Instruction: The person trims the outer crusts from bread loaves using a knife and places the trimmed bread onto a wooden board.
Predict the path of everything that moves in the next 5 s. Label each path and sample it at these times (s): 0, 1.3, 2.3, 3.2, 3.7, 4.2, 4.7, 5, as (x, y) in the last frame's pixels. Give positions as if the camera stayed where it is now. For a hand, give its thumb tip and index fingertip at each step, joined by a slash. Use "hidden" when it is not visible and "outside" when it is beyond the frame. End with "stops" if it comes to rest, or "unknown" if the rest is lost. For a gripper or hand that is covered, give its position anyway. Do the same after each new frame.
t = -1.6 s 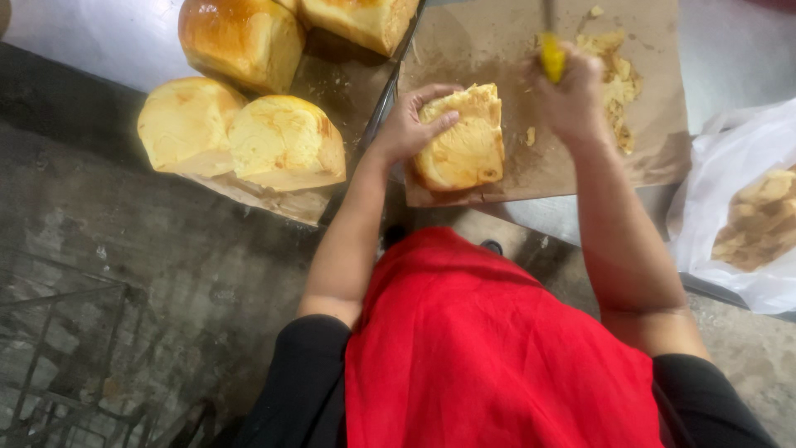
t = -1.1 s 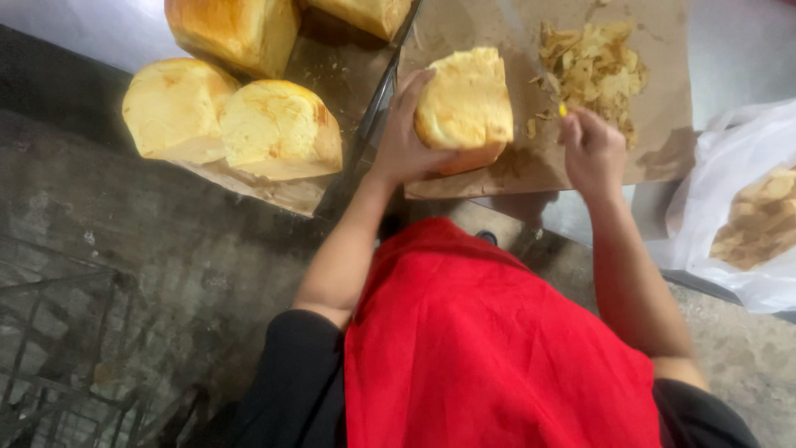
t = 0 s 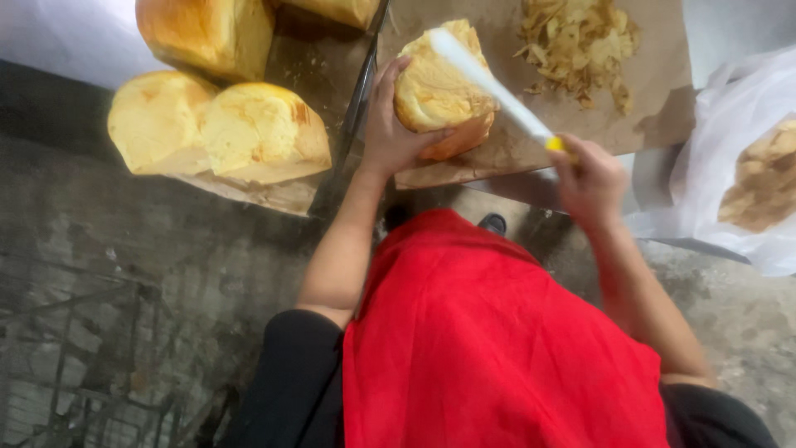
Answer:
bread knife with yellow and green handle: (512, 107) (485, 101) (497, 132) stops
pale golden bread loaf: (445, 90) (457, 120) (455, 134) (447, 133) (452, 131) (450, 127) (442, 116) (456, 117)
left hand: (452, 130)/(405, 58) (423, 116)/(403, 95) (430, 167)/(398, 104) (419, 177)/(399, 111) (428, 154)/(396, 106) (405, 128)/(401, 97) (382, 119)/(398, 96) (408, 116)/(420, 89)
right hand: (555, 149)/(562, 135) (524, 128)/(534, 111) (517, 91)/(510, 86) (500, 166)/(498, 127) (510, 162)/(515, 128) (506, 151)/(506, 118) (512, 130)/(519, 99) (526, 114)/(518, 97)

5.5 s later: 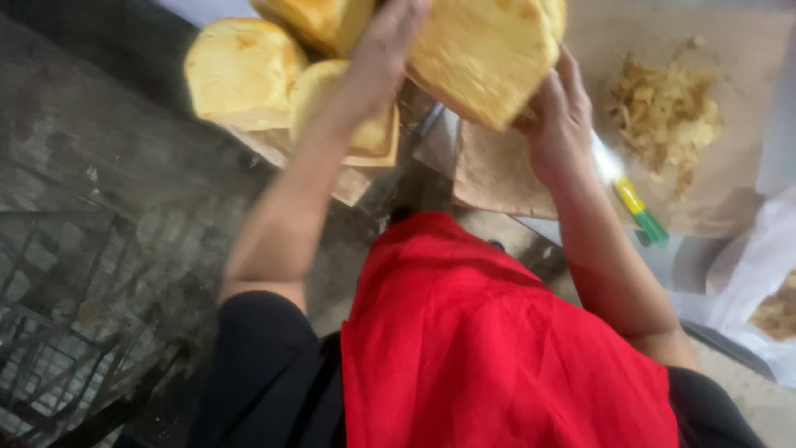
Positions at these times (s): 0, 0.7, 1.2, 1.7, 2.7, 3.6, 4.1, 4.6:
bread knife with yellow and green handle: (609, 168) (609, 168) (609, 168) (609, 168) (609, 168) (561, 110) (522, 109) (549, 103)
pale golden bread loaf: (483, 52) (409, 24) outside stops
bread loaf with glossy brown top: (311, 21) (311, 21) outside outside outside (450, 127) (440, 138) (468, 110)
left hand: (418, 13)/outside (389, 33)/outside (337, 29)/outside (330, 3)/outside (465, 105)/(451, 43) (438, 186)/(426, 97) (423, 190)/(383, 118) (460, 172)/(443, 75)
right hand: (545, 74)/(545, 43) (452, 60)/(471, 23) (376, 38)/outside outside outside (573, 159)/(588, 144) (539, 151)/(546, 136) (567, 147)/(581, 136)

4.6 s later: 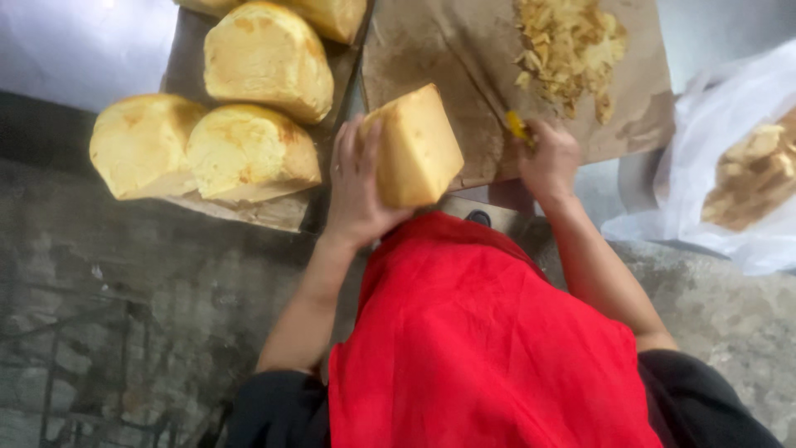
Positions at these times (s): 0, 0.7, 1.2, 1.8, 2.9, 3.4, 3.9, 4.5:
bread knife with yellow and green handle: (495, 100) (552, 69) (429, 103) (435, 96) (498, 119) (515, 126) (525, 134) (498, 91)
bread loaf with glossy brown top: (410, 147) (417, 116) (422, 120) (422, 123) (423, 129) (426, 133) stops
left hand: (423, 204)/(373, 122) (417, 167)/(363, 84) (412, 155)/(371, 92) (416, 156)/(381, 94) (411, 159)/(383, 99) (411, 162)/(384, 102) (413, 168)/(391, 107) (412, 171)/(390, 106)
right hand: (525, 137)/(536, 123) (561, 120)/(573, 110) (490, 128)/(492, 104) (497, 129)/(501, 109) (544, 150)/(548, 128) (552, 155)/(557, 134) (561, 173)/(565, 156) (498, 132)/(503, 110)

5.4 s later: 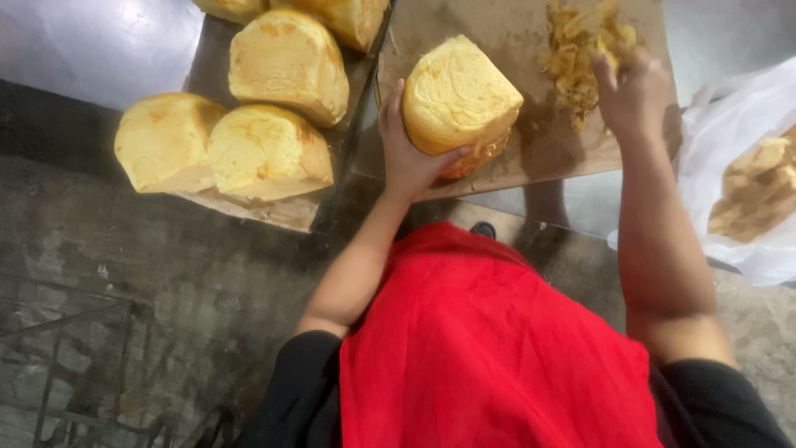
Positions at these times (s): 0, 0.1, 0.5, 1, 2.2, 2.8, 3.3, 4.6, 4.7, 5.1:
bread knife with yellow and green handle: (599, 45) (592, 58) (512, 128) (530, 137) (598, 36) (474, 118) (579, 138) (495, 0) outside (502, 97)
bread loaf with glossy brown top: (461, 105) (465, 106) (463, 103) (465, 103) (460, 105) (467, 101) (469, 105) (420, 111) (436, 103) (470, 130)
left hand: (468, 152)/(399, 84) (472, 151)/(401, 82) (471, 149)/(405, 86) (470, 149)/(409, 85) (471, 150)/(427, 96) (477, 131)/(408, 74) (477, 135)/(417, 76) (375, 109)/(355, 79) (368, 99)/(387, 100) (423, 120)/(416, 94)
right hand: (602, 57)/(610, 51) (597, 85)/(599, 105) (548, 158)/(560, 142) (567, 172)/(581, 157) (555, 70)/(557, 75) (514, 157)/(523, 136) (575, 160)/(583, 147) (483, 86)/(471, 77) (507, 56)/(497, 41) (537, 128)/(542, 113)

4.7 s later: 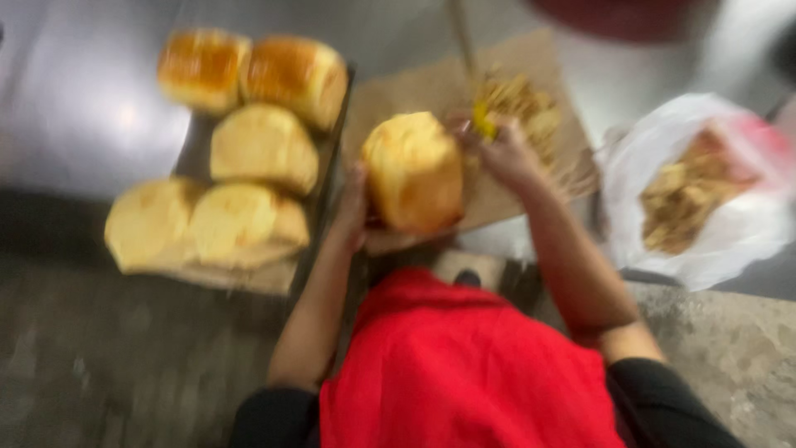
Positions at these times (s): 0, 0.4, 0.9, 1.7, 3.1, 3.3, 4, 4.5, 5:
bread knife with yellow and green handle: (473, 81) (465, 164) (481, 175) (528, 188) (515, 134) (503, 151) (579, 207) (577, 208) (587, 178)
bread loaf with glossy brown top: (413, 172) (442, 193) (450, 195) (449, 198) (460, 170) stops
left hand: (356, 168)/(372, 171) (402, 185)/(397, 166) (435, 188)/(429, 161) (432, 193)/(430, 163) (467, 199)/(420, 145) (467, 198)/(419, 147) (469, 208)/(423, 153) (469, 211)/(425, 154) (469, 213)/(427, 158)
right hand: (463, 133)/(456, 124) (494, 188)/(498, 177) (515, 195)/(524, 182) (559, 215)/(565, 203) (538, 157)/(551, 141) (534, 171)/(535, 167) (630, 233)/(626, 221) (627, 232)/(626, 223) (636, 209)/(629, 217)

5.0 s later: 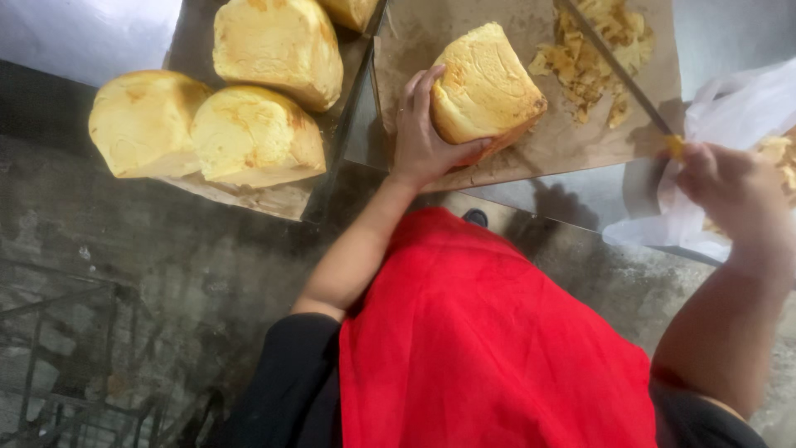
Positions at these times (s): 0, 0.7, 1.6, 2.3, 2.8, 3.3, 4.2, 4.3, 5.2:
bread knife with yellow and green handle: (644, 102) (537, 128) (573, 122) (560, 37) (586, 45) (491, 99) (591, 100) (589, 100) (579, 165)
bread loaf with glossy brown top: (488, 90) (485, 88) (481, 90) (475, 93) (481, 106) (479, 103) (473, 99) (473, 99) hidden
left hand: (488, 143)/(441, 67) (488, 127)/(431, 60) (479, 126)/(429, 65) (485, 144)/(449, 53) (423, 87)/(427, 73) (424, 83)/(434, 73) (435, 83)/(430, 57) (437, 82)/(429, 53) unknown
right hand: (699, 149)/(684, 156) (575, 166)/(589, 157) (602, 161)/(611, 151) (524, 72)/(524, 80) (589, 79)/(603, 70) (526, 126)/(539, 104) (606, 143)/(619, 133) (605, 146)/(619, 136) (635, 196)/(642, 175)

